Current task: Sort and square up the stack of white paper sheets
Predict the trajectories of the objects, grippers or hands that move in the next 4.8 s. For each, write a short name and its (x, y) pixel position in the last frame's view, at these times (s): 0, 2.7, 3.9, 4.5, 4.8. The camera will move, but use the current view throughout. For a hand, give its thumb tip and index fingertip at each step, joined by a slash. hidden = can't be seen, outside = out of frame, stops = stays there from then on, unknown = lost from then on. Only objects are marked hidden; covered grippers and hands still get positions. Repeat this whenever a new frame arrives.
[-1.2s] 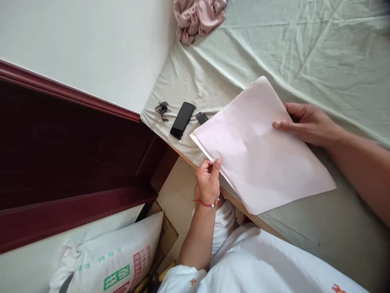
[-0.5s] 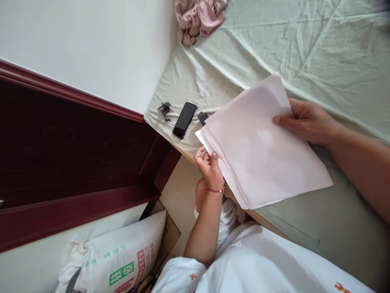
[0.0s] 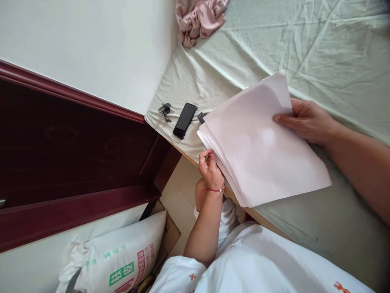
left hand: (211, 152)/(209, 152) (217, 151)/(203, 149) (215, 151)/(212, 148) (214, 152)/(216, 150) (216, 152)/(219, 150)
right hand: (272, 118)/(265, 114) (269, 118)/(279, 118) (275, 110)/(281, 112) (273, 113)/(280, 118) (274, 113)/(280, 117)

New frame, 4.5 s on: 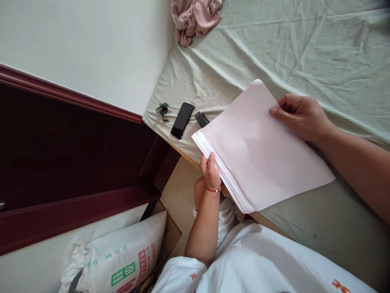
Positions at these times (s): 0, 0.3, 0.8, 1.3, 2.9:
stack of white paper sheets: (261, 150) (262, 150) (262, 151) (260, 152) (231, 103)
left hand: (212, 152)/(214, 150) (214, 152)/(216, 149) (219, 151)/(217, 148) (218, 150)/(216, 148) (198, 136)/(196, 132)
right hand: (269, 112)/(277, 116) (271, 112)/(277, 116) (270, 113)/(274, 118) (269, 116)/(268, 110) (268, 122)/(264, 108)

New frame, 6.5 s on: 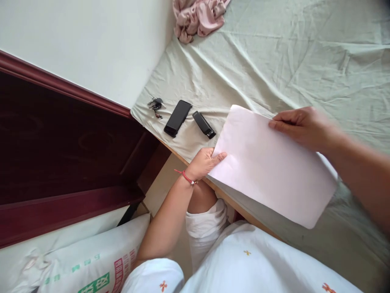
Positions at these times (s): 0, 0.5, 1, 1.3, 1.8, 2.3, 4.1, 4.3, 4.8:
stack of white paper sheets: (273, 163) (259, 156) (258, 151) (258, 151) (259, 150) (258, 154) (256, 149) stops
left hand: (231, 155)/(223, 160) (207, 140)/(198, 134) (200, 136)/(196, 125) (199, 139)/(210, 127) (201, 144)/(211, 130) (208, 140)/(200, 124) unknown
right hand: (269, 124)/(272, 133) (261, 118)/(264, 126) (267, 115)/(268, 123) (270, 116)/(268, 124) (268, 116)/(270, 124) (264, 118)/(262, 125) (266, 118)/(267, 124) (265, 118)/(269, 124) (265, 118)/(272, 125)

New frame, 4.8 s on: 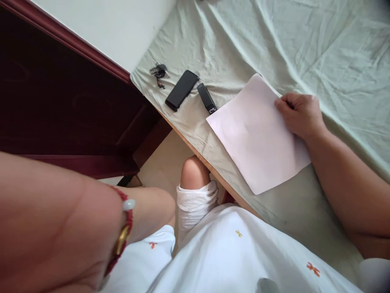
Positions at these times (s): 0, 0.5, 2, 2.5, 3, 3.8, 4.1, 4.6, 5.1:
stack of white paper sheets: (257, 135) (261, 135) (250, 145) (249, 147) (251, 145) (253, 143) (253, 145) (251, 146) (253, 143)
right hand: (275, 103)/(280, 113) (279, 102)/(282, 108) (275, 127)/(280, 120) (275, 123)/(280, 122) (279, 122)/(284, 119) (279, 119)/(285, 114) (281, 119)/(287, 115) (280, 122)/(285, 118) (281, 117)/(290, 116)

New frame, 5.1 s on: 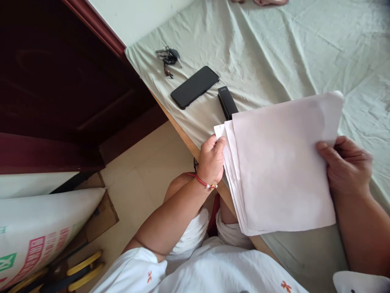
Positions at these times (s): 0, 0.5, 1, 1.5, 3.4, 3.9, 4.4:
stack of white paper sheets: (281, 168) (279, 171) (280, 170) (279, 174) (301, 106) (290, 115) (284, 145)
left hand: (229, 134)/(227, 144) (233, 132)/(233, 137) (235, 134)/(236, 137) (230, 133)/(231, 139) (229, 138)/(221, 126) (227, 145)/(216, 137) (218, 148)/(223, 141)

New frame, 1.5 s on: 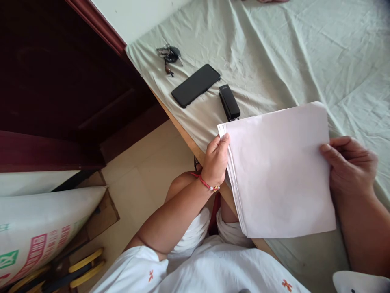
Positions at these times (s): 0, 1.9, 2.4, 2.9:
stack of white paper sheets: (280, 173) (304, 104) (293, 114) (286, 145)
left hand: (231, 132)/(232, 138) (231, 137)/(222, 125) (228, 144)/(217, 136) (219, 147)/(225, 140)

